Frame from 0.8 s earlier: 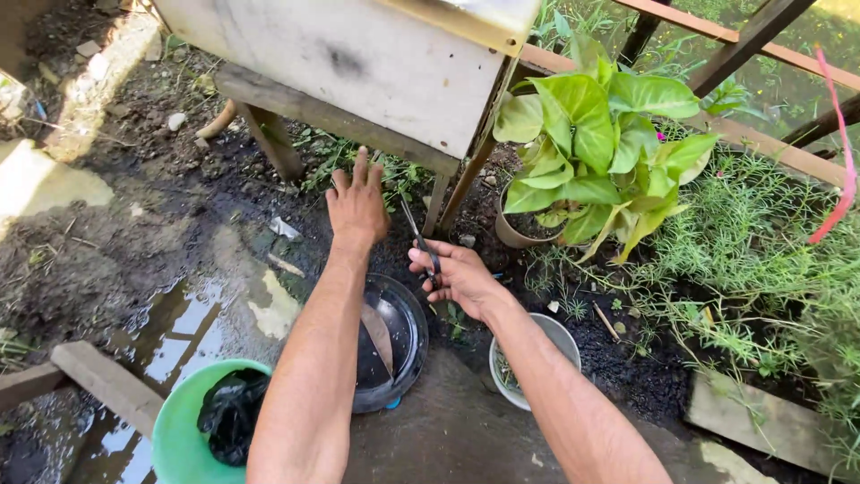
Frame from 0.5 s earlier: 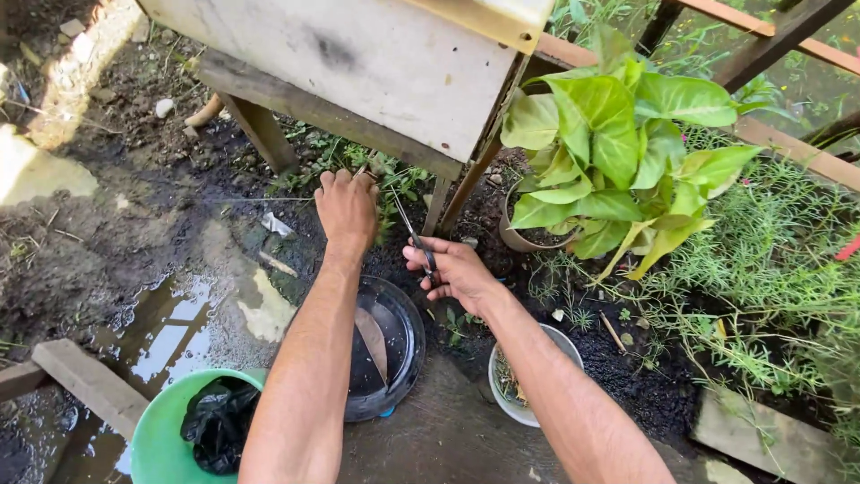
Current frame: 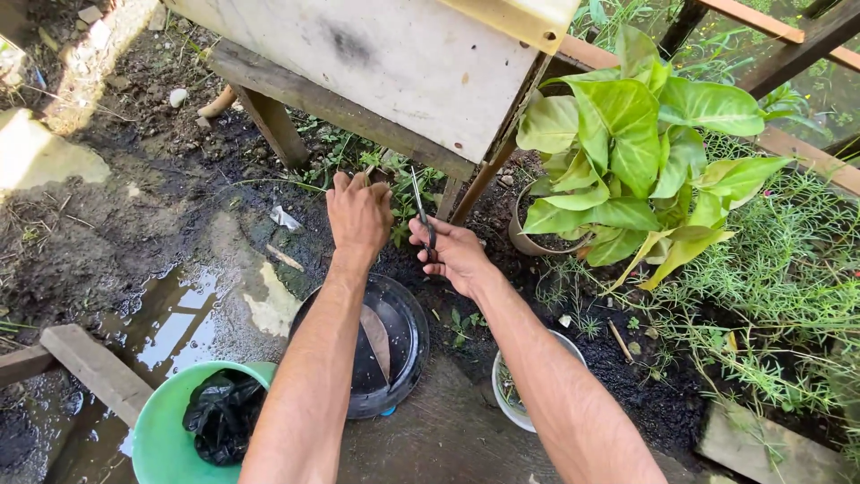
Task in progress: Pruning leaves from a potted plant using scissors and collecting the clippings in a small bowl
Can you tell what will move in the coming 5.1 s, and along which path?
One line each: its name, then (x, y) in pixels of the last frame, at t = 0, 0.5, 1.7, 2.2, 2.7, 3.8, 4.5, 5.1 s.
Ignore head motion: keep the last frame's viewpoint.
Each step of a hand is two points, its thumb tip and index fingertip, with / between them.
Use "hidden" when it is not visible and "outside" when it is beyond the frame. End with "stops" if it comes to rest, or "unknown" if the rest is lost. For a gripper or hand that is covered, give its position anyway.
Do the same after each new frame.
black-handled scissors: (425, 219) (424, 239) (721, 216) (760, 153) (848, 233) (823, 398) outside (601, 471)
thin green plant stem: (384, 190) (378, 195) (633, 248) (659, 221) (730, 318) (757, 443) (596, 410) (547, 426)
left hand: (388, 192)/(383, 194) (360, 206)/(360, 199) (633, 225)/(619, 203) (667, 208)/(664, 191) (731, 309)/(714, 296) outside/(725, 481) (560, 435)/(551, 429) (536, 431)/(533, 430)
right hand: (415, 225)/(412, 224) (414, 262)/(419, 242) (655, 276)/(674, 218) (697, 207)/(703, 161) (790, 298)/(775, 239) (760, 477)/(746, 392) outside/(591, 472) outside/(578, 459)

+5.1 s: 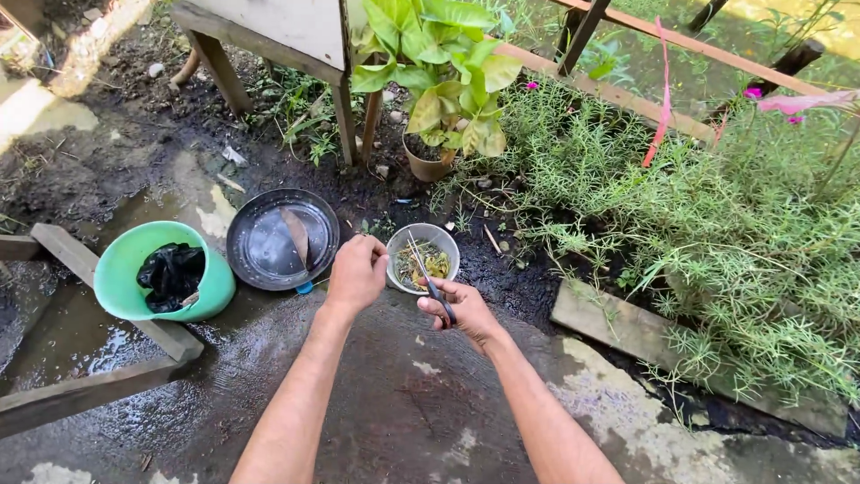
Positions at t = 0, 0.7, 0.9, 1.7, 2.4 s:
black-handled scissors: (429, 281) (436, 285) (435, 288) (432, 278) (450, 207)
thin green plant stem: (392, 253) (402, 268) (401, 267) (410, 256) (414, 236)
left hand: (384, 257)/(382, 256) (394, 267)/(392, 265) (395, 263)/(389, 262) (398, 257)/(403, 254) (414, 238)/(409, 229)
right hand: (420, 303)/(420, 283) (424, 297)/(424, 288) (427, 300)/(425, 292) (421, 294)/(422, 280) (423, 232)/(435, 206)

